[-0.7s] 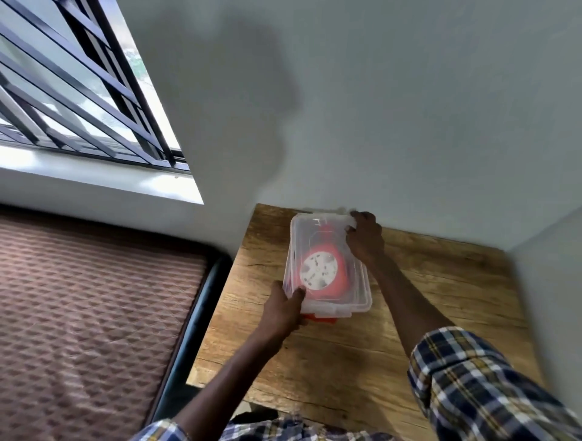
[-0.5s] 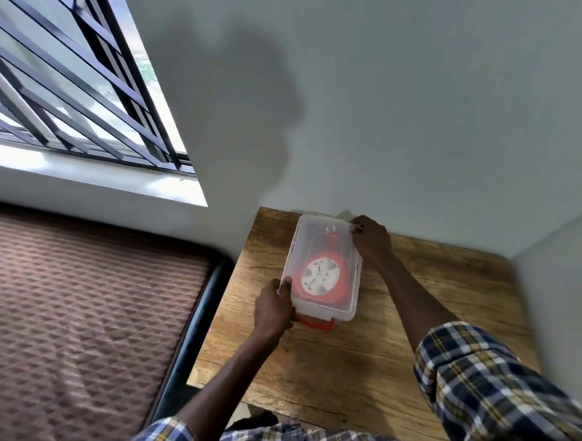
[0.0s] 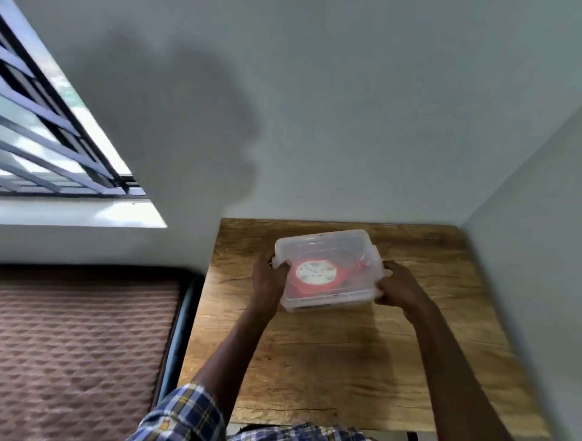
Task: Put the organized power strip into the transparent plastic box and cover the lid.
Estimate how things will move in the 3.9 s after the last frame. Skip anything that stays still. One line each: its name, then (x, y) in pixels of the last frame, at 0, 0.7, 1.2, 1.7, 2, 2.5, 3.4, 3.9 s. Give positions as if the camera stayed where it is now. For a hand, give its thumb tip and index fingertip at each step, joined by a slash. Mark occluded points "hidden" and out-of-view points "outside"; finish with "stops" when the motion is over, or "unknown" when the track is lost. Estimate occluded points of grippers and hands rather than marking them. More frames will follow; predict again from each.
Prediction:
transparent plastic box with red latches: (329, 276) (347, 276) (345, 274) (344, 273) (345, 271) (342, 269) (384, 260) (379, 268)
transparent plastic lid: (328, 267) (346, 271) (345, 268) (344, 267) (344, 266) (342, 263) (383, 254) (378, 261)
left hand: (294, 260)/(289, 254) (314, 260)/(308, 264) (312, 258)/(300, 256) (306, 260)/(288, 250) (306, 262)/(293, 247) (307, 260)/(292, 244) (339, 256)/(334, 235) (332, 273)/(325, 250)
right hand: (379, 285)/(376, 268) (388, 305)/(385, 288) (388, 298)/(394, 273) (383, 288)/(397, 272) (383, 287)/(400, 273) (380, 285)/(393, 254) (387, 291)/(400, 253) (391, 295)/(393, 255)

